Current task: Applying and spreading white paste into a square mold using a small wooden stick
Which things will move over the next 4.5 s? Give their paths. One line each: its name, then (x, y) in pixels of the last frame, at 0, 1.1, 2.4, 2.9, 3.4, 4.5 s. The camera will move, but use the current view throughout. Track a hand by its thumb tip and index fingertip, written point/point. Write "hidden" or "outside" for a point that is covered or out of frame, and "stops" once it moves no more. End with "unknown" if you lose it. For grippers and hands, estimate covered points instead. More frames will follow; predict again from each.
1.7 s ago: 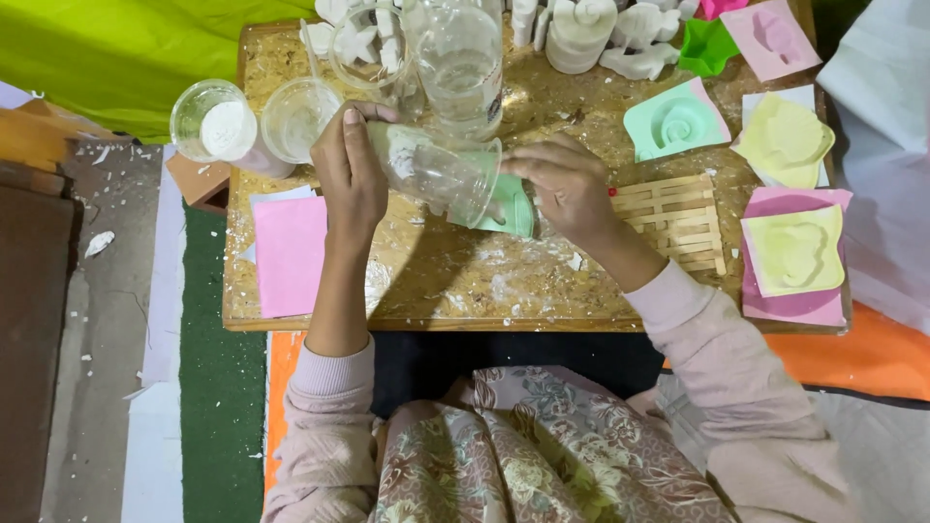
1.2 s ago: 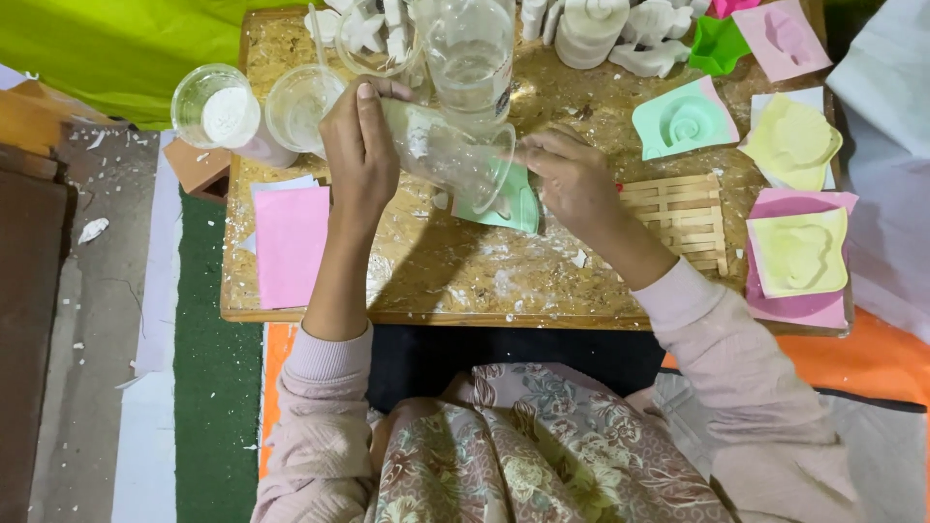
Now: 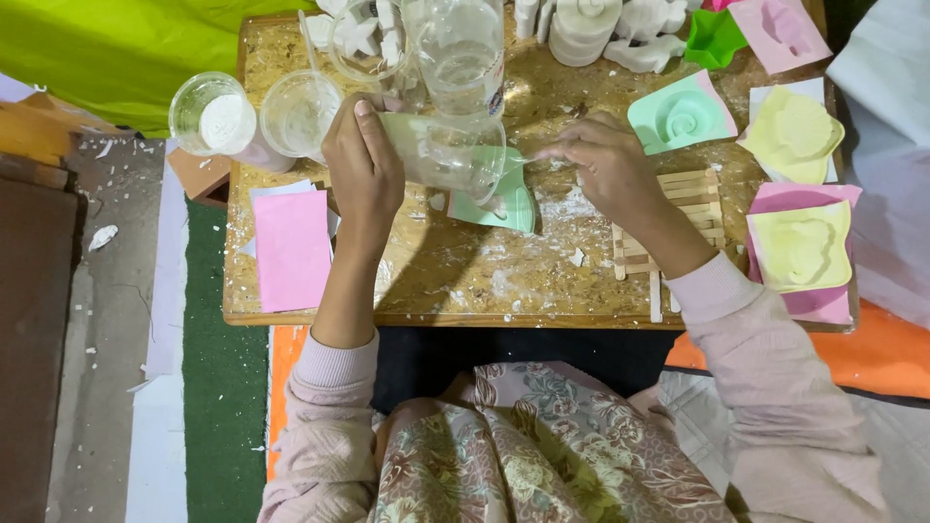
clear plastic cup with white paste: (442, 153) (395, 157) stops
left hand: (357, 105)/(397, 108) (285, 141)/(341, 131) (278, 140)/(338, 131) stops
right hand: (575, 152)/(542, 153) (513, 143)/(527, 154) (527, 147)/(531, 157) (532, 142)/(536, 154) (515, 145)/(525, 155) (536, 134)/(540, 150)

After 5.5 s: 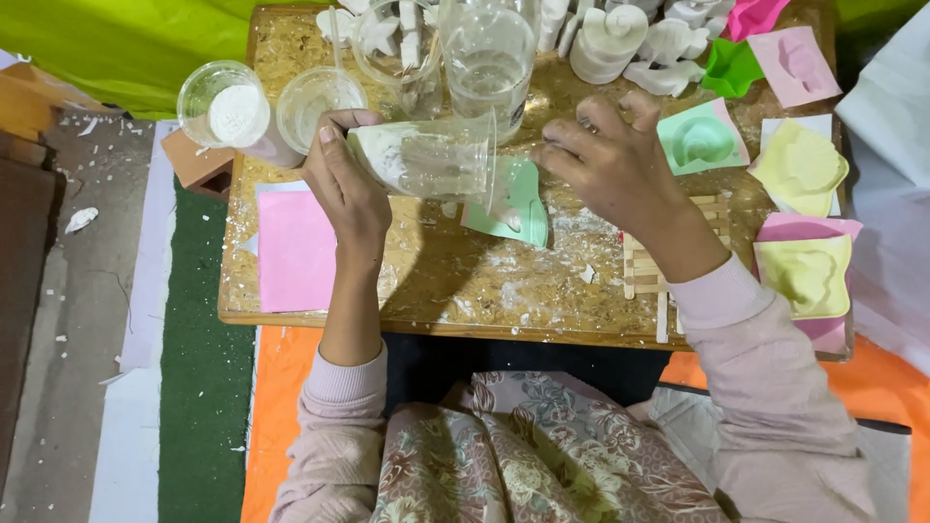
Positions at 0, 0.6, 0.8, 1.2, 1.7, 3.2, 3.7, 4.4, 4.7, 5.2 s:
clear plastic cup with white paste: (427, 158) (429, 157) (420, 155) (448, 160) (451, 165) (459, 166) (469, 168) (470, 170) (476, 168) (486, 176)
small clear plastic spoon: (523, 164) (532, 164) (542, 157) (468, 149) (487, 149) (499, 159) (504, 171) (524, 169) (535, 166) (540, 186)
left hand: (322, 132)/(372, 119) (322, 132)/(377, 125) (316, 123)/(371, 114) (345, 120)/(400, 111) (354, 117)/(411, 115) (377, 92)/(425, 104) (387, 94)/(433, 103) (394, 94)/(437, 106) (404, 95)/(443, 110) (420, 111)/(454, 125)
right hand: (547, 146)/(541, 153) (555, 141)/(557, 157) (614, 136)/(589, 153) (509, 151)/(485, 156) (547, 141)/(525, 155) (537, 155)/(513, 157) (553, 171)/(521, 175) (580, 160)/(549, 166) (591, 161)/(568, 164) (588, 176)/(566, 177)

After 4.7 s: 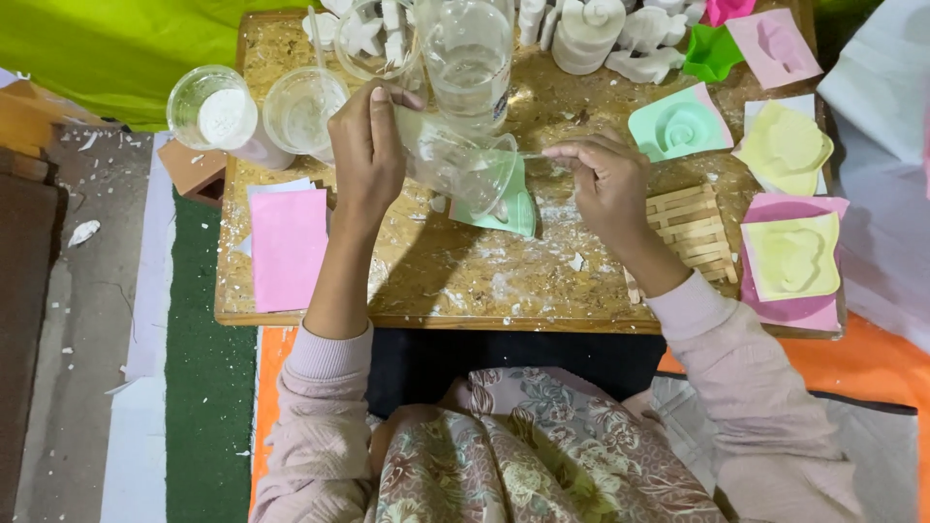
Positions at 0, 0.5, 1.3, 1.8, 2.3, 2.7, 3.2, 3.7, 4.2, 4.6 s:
clear plastic cup with white paste: (455, 158) (465, 167) (479, 185) (473, 184) (457, 170) (450, 171) (443, 171) (435, 168) (424, 165) (413, 164)
small clear plastic spoon: (517, 157) (524, 178) (533, 178) (530, 176) (530, 170) (532, 180) (525, 185) (527, 187) (521, 179) (520, 184)
left hand: (378, 89)/(420, 103) (395, 104)/(432, 118) (409, 126)/(437, 135) (395, 128)/(426, 134) (359, 117)/(408, 119) (343, 121)/(398, 123) (335, 122)/(392, 123) (330, 123)/(387, 119) (316, 127)/(376, 123) (308, 128)/(365, 123)
right hand: (572, 150)/(550, 154) (572, 166)/(549, 167) (592, 168)/(556, 169) (578, 160)/(550, 168) (566, 152)/(553, 157) (564, 163)/(553, 166) (550, 163)/(540, 173) (545, 165)/(542, 176) (545, 149)/(538, 167) (536, 160)/(535, 172)

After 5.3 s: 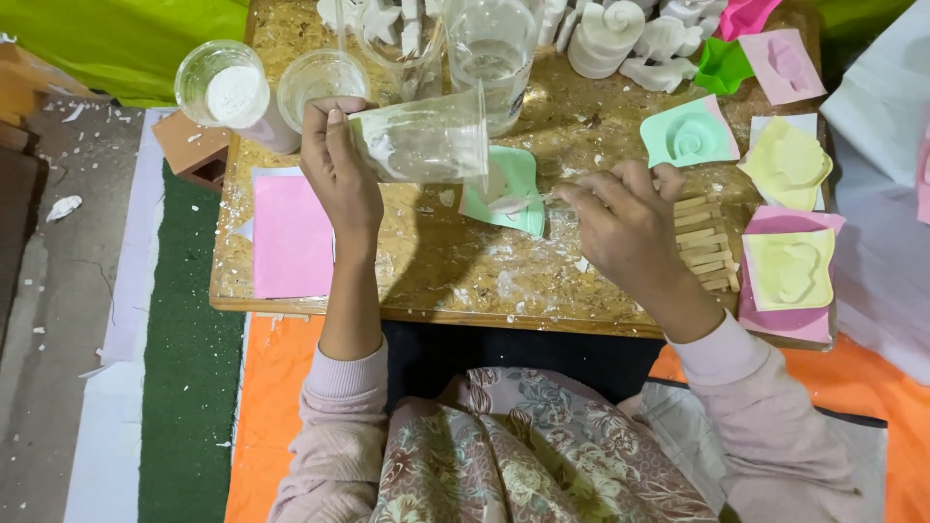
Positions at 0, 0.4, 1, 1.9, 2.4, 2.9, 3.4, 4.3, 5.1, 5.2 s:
clear plastic cup with white paste: (421, 141) (430, 132) (440, 127) (448, 136) (459, 156) (463, 157) (473, 159) (481, 153) (485, 141) (492, 145)
small clear plastic spoon: (532, 199) (539, 198) (522, 201) (533, 175) (559, 156) (463, 143) (472, 145) (486, 148) (528, 177) (535, 171)
left hand: (332, 113)/(361, 110) (331, 119)/(353, 104) (343, 110)/(362, 79) (367, 86)/(439, 90) (389, 94)/(435, 91) (400, 88)/(453, 99) (424, 71)/(474, 107) (429, 64)/(471, 89) (435, 58)/(461, 69) (439, 61)/(464, 73)
right hand: (592, 187)/(561, 191) (589, 195)/(573, 203) (566, 198)/(550, 207) (564, 175)/(554, 180) (642, 173)/(616, 159) (498, 148)/(488, 150) (517, 155)/(519, 183) (517, 174)/(505, 159) (583, 188)/(559, 174) (570, 177)/(557, 169)

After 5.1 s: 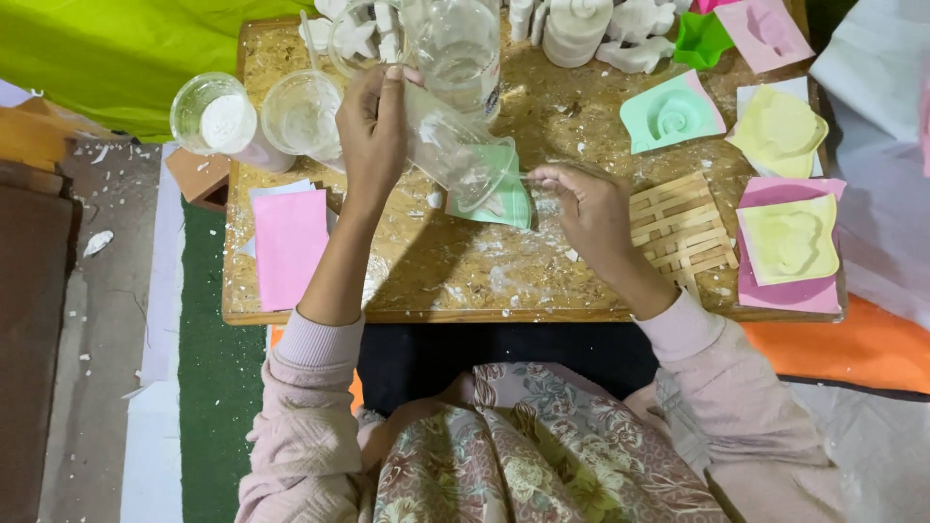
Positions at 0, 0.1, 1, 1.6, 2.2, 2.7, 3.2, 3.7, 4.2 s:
clear plastic cup with white paste: (453, 144) (459, 147) (457, 151) (451, 149) (452, 151) (448, 148) (399, 136) (400, 182) (412, 214)
left hand: (392, 70)/(423, 77) (396, 73)/(425, 81) (394, 84)/(423, 86) (385, 85)/(421, 88) (384, 86)/(417, 87) (376, 82)/(413, 82) (300, 99)/(342, 83) (284, 170)/(349, 135) (326, 192)/(363, 175)
right hand: (561, 180)/(534, 168) (545, 170)/(531, 164) (562, 170)/(536, 160) (570, 180)/(538, 172) (566, 172)/(543, 170) (570, 180)/(546, 178) (561, 177)/(540, 172) (556, 187)/(540, 190) (560, 182)/(548, 180)

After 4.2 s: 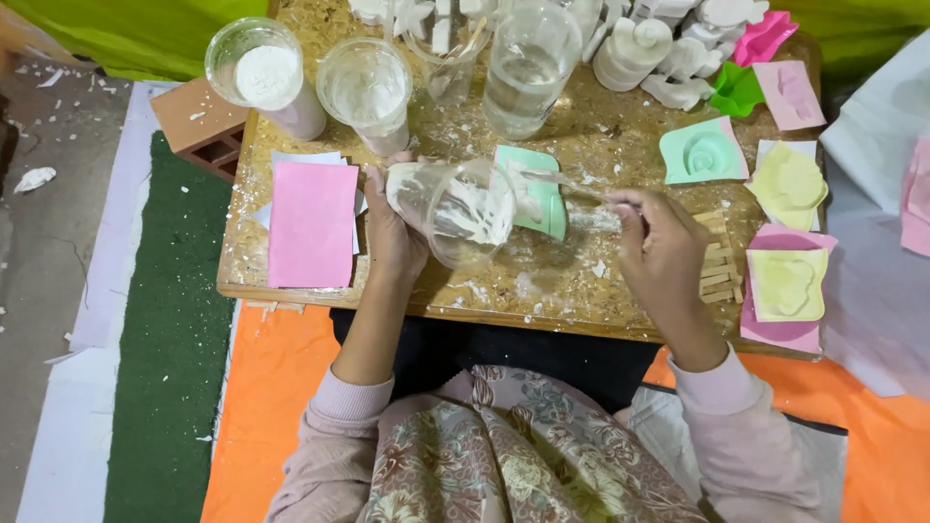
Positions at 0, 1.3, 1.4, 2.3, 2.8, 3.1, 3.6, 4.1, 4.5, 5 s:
clear plastic cup with white paste: (452, 206) (494, 166) (497, 168) (518, 178) (522, 172) (518, 167) (453, 180) (408, 188) (391, 179) (425, 212)
small clear plastic spoon: (564, 182) (593, 167) (587, 173) (569, 184) (561, 177) (569, 181) (563, 180) (555, 178) (551, 173) (545, 180)
left hand: (368, 169)/(406, 158) (422, 137)/(440, 119) (424, 138)/(442, 120) (463, 156)/(468, 126) (469, 144)/(476, 116) (462, 141)/(470, 112) (368, 184)/(392, 154) (347, 210)/(388, 183) (350, 210)/(405, 188) (385, 265)/(395, 181)
right hand: (625, 200)/(612, 196) (662, 172)/(625, 166) (649, 179)/(618, 175) (611, 178)/(594, 183) (606, 174)/(586, 181) (622, 177)/(602, 182) (615, 170)/(591, 174) (605, 181)/(589, 180) (600, 179)/(581, 172) (591, 188)/(576, 181)

